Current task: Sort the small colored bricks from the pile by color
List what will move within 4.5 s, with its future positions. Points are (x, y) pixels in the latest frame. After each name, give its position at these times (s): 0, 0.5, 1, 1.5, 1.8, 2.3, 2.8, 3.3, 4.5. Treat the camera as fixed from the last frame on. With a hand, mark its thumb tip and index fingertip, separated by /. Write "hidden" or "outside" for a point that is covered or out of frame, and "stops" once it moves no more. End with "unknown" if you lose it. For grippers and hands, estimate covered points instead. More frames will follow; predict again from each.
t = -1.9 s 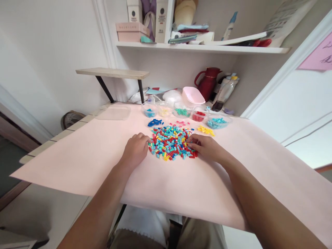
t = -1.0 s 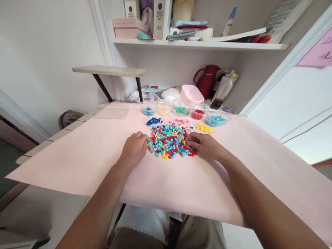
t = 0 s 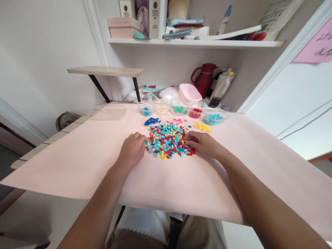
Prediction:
right hand: (188, 143)/(186, 143) (189, 143)/(186, 142) (199, 126)/(196, 129) (199, 132)/(196, 132) (197, 136)/(192, 130) (194, 139)/(191, 132) (195, 138)/(193, 135) (193, 138)/(191, 132) (191, 139)/(191, 136)

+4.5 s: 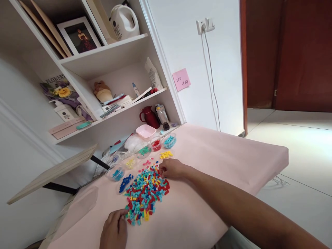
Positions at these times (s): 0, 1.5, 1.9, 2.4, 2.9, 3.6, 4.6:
right hand: (163, 179)/(162, 176) (164, 178)/(165, 176) (163, 178)/(164, 176) (163, 178)/(164, 176) (164, 178)/(165, 176) (164, 178)/(165, 176) (171, 175)/(166, 179)

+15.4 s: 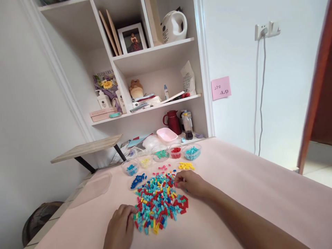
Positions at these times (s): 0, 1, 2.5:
small pink brick: (176, 184) (158, 166) (167, 169)
right hand: (179, 186)/(179, 187) (161, 164)/(160, 165) (183, 173)/(176, 175)

